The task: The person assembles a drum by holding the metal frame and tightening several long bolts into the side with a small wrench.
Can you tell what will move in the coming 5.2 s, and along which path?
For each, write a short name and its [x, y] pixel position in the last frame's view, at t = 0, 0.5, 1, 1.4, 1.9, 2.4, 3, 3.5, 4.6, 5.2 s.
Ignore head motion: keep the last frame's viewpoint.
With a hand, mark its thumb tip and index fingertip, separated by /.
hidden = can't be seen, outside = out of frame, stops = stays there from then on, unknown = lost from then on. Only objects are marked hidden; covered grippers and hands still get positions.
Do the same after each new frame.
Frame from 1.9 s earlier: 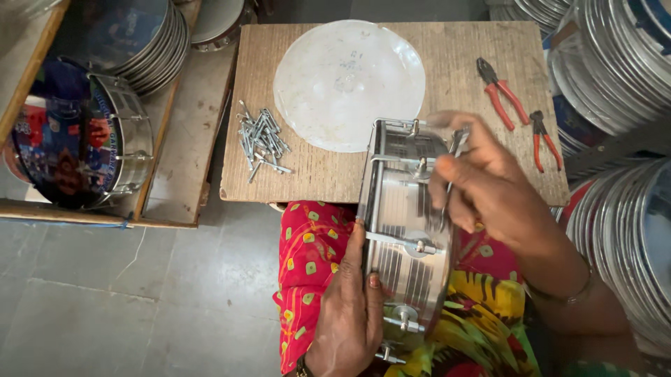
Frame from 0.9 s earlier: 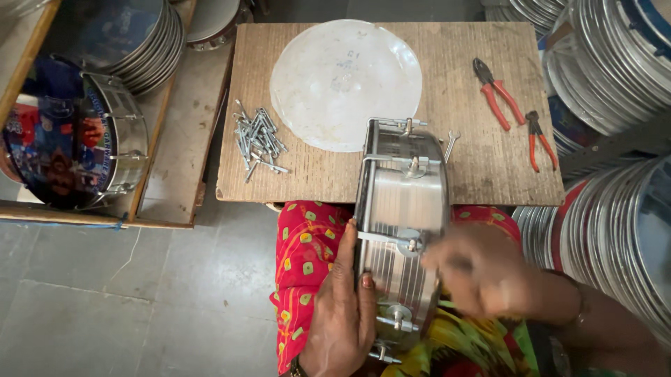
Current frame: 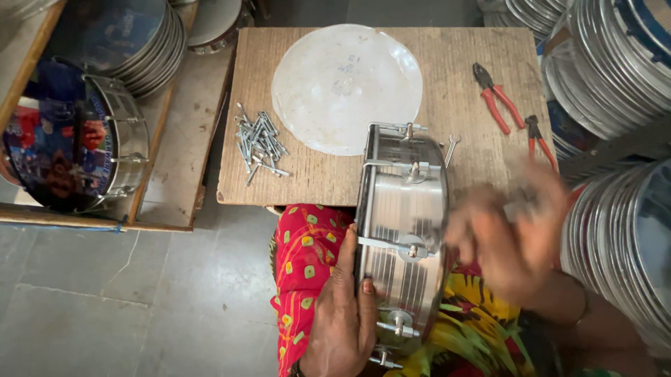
larger steel wrench: [484, 218] [457, 209] [445, 186] [462, 271] [478, 276] [491, 239] [495, 219] [436, 195] [483, 248] [463, 181]
right hand: [483, 211]/[513, 163] [457, 190]/[462, 136] [447, 174]/[445, 127] [438, 275]/[443, 241] [492, 286]/[491, 258] [480, 240]/[512, 186] [488, 217]/[528, 144] [435, 176]/[427, 124] [465, 250]/[518, 193] [463, 162]/[470, 106]

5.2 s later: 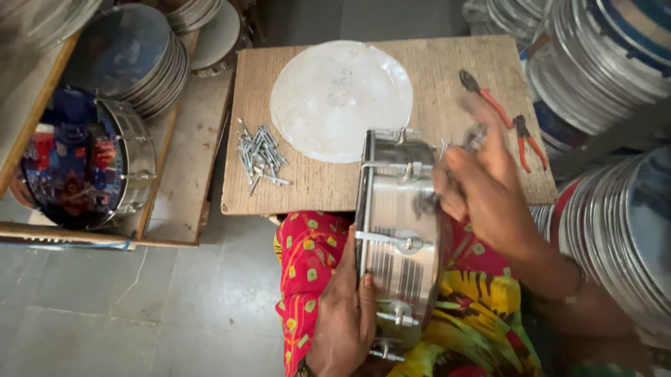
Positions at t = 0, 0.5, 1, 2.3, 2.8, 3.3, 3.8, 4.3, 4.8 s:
chrome snare drum: [398, 241] [401, 238] [398, 241] [402, 243] [404, 238] [407, 233] [397, 236] [388, 243] [409, 217]
larger steel wrench: [453, 173] [456, 239] [484, 227] [447, 207] [461, 281] [454, 203] [506, 175] [440, 214] [463, 178]
left hand: [364, 275]/[349, 231] [368, 277]/[348, 229] [363, 276]/[348, 232] [365, 278]/[352, 233] [370, 277]/[353, 230] [375, 279]/[355, 233] [355, 273]/[343, 233] [364, 228]/[367, 215] [371, 221]/[368, 193]
right hand: [452, 155]/[456, 102] [446, 239]/[466, 189] [466, 231]/[520, 165] [448, 200]/[452, 136] [443, 274]/[474, 252] [451, 187]/[443, 137] [531, 159]/[509, 163] [444, 219]/[437, 212] [461, 176]/[445, 181]

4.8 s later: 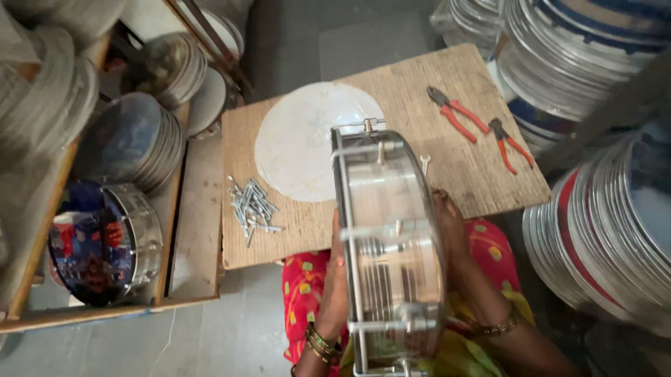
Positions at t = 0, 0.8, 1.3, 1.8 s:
chrome snare drum: [389, 249] [358, 203] [363, 201] [361, 218]
larger steel wrench: [440, 199] [430, 165] [439, 172] [468, 215]
left hand: [343, 264]/[342, 234] [307, 222]/[293, 179] [327, 199]/[325, 185] [330, 206]/[331, 194]
right hand: [437, 199]/[425, 205] [429, 165]/[415, 156] [436, 176]/[433, 166] [485, 198]/[472, 180]

